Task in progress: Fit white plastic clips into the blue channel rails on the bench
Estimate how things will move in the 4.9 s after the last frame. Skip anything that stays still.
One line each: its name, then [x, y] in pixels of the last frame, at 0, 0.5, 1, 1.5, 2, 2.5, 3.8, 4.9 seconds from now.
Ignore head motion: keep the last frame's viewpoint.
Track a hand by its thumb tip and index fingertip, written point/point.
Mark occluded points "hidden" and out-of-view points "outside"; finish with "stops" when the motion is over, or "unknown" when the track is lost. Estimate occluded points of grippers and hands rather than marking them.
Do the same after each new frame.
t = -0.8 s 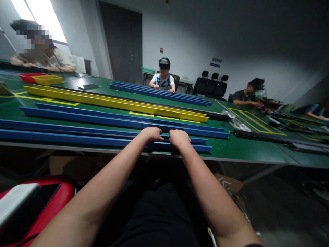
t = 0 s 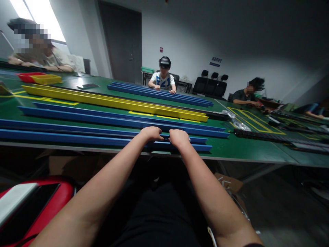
blue channel rail: [101, 139] [100, 139] [101, 138] [101, 138] [108, 137] [103, 138] [93, 137] [98, 138]
white tape roll: [189, 140] hidden hidden hidden [196, 140] stops
left hand: [164, 139]/[160, 137] [164, 139]/[160, 136] [164, 139]/[161, 136] [163, 139]/[163, 135] [173, 141]/[172, 138] [168, 141]/[167, 140] [163, 140]/[160, 138] [174, 142]/[171, 139]
right hand: [169, 138]/[171, 135] [170, 140]/[174, 138] [180, 139]/[180, 137] [181, 138]/[180, 138] [180, 138]/[179, 136] [178, 137]/[177, 138] [182, 138]/[180, 138] [180, 138]/[180, 138]

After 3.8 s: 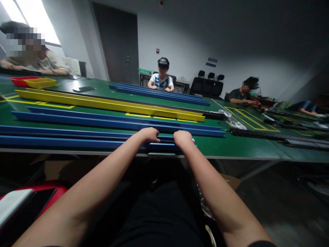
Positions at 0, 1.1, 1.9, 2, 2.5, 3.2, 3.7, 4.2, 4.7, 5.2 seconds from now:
blue channel rail: [88, 141] [94, 141] [95, 140] [96, 140] [92, 140] [93, 140] [92, 140] [83, 141] [81, 141] [85, 141]
white tape roll: [193, 140] [192, 142] [193, 141] [193, 141] [193, 141] [193, 141] [189, 139] [184, 138] [180, 137] [179, 136]
left hand: [160, 141]/[156, 139] [170, 143]/[168, 140] [169, 143]/[167, 140] [166, 143]/[164, 140] [161, 141]/[158, 139] [171, 142]/[172, 139] [166, 142]/[166, 141] [157, 141]/[157, 139] [157, 142]/[158, 139] [170, 143]/[170, 140]
right hand: [178, 139]/[176, 139] [176, 138]/[176, 138] [176, 139]/[176, 139] [173, 141]/[175, 139] [179, 139]/[177, 138] [177, 139]/[177, 138] [173, 141]/[175, 139] stops

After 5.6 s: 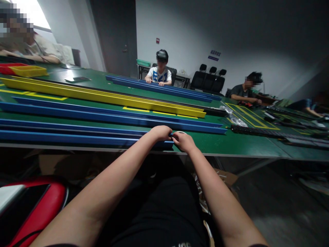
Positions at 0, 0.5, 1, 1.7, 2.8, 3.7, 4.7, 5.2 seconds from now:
blue channel rail: [81, 137] [81, 137] [80, 137] [83, 136] [79, 136] [75, 135] [84, 134] [92, 136]
white tape roll: [180, 132] [181, 132] [179, 134] [179, 130] [184, 135] [178, 135] [176, 122] [171, 126]
left hand: [172, 140]/[169, 137] [172, 139]/[170, 137] [172, 139]/[169, 137] [171, 139]/[168, 137] [169, 138]/[169, 137] [163, 147]/[154, 136] [179, 144]/[176, 138] [160, 143]/[152, 133]
right hand: [173, 139]/[173, 137] [175, 136]/[174, 131] [177, 135]/[176, 132] [176, 135]/[174, 135] [167, 135]/[168, 132] [175, 136]/[175, 135] [177, 127]/[177, 128] [171, 132]/[173, 130]

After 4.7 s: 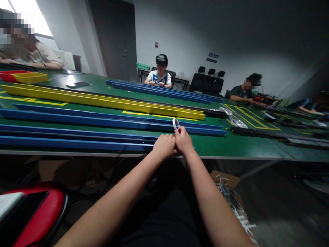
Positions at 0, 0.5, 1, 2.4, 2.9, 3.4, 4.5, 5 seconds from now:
blue channel rail: [83, 140] [90, 141] [109, 141] [126, 141] [126, 141] [132, 142] [158, 143] [158, 144]
white tape roll: [176, 125] [171, 130] [191, 131] [191, 133] [176, 132] [165, 133] [185, 137] [185, 135]
left hand: [178, 147]/[176, 142] [159, 147]/[152, 137] [182, 147]/[171, 140] [190, 149]/[181, 140] [171, 148]/[167, 135] [159, 147]/[152, 135] [166, 148]/[159, 135] [161, 150]/[157, 135]
right hand: [176, 130]/[176, 131] [171, 135]/[172, 134] [190, 135]/[192, 136] [191, 138]/[191, 139] [177, 135]/[178, 136] [169, 137]/[170, 137] [187, 137]/[188, 133] [190, 139]/[190, 129]

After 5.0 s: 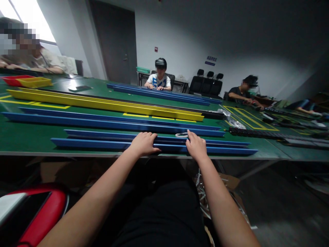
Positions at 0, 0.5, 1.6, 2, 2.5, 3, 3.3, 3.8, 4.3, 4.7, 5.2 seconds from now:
blue channel rail: [157, 145] [155, 145] [181, 161] [189, 159] [193, 143] [196, 127] [188, 134] [175, 148] [161, 146] [156, 143] [157, 147]
left hand: [160, 151]/[157, 137] [157, 152]/[157, 138] [183, 169]/[188, 151] [189, 175]/[191, 155] [202, 168]/[182, 143] [203, 167]/[188, 141] [200, 181]/[189, 154] [162, 155]/[162, 155] [157, 149]/[164, 141] [155, 148]/[161, 137] [157, 152]/[159, 139]
right hand: [188, 140]/[188, 131] [191, 153]/[191, 153] [203, 155]/[217, 150] [210, 147]/[242, 140] [196, 114]/[252, 83] [177, 105]/[204, 67] [173, 131]/[190, 99] [175, 159]/[181, 135] [178, 165]/[176, 142] [177, 158]/[179, 143] [176, 155]/[177, 141]

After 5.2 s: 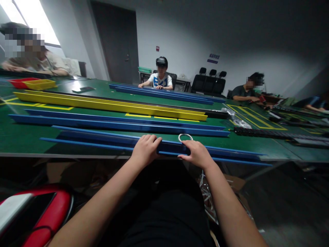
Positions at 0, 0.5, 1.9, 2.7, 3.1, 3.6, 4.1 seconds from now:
blue channel rail: [160, 148] [159, 149] [159, 150] [181, 148] stops
white tape roll: [186, 138] [184, 138] [183, 133] [179, 133] [180, 134] [181, 135] [183, 136]
left hand: [161, 154]/[162, 140] [161, 157]/[160, 142] [163, 157]/[160, 142] [178, 151]/[173, 140] [168, 149]/[160, 140] stops
right hand: [180, 156]/[181, 141] [193, 138]/[190, 142] [185, 139]/[186, 139] [182, 136]/[183, 138] [182, 136]/[185, 140] stops

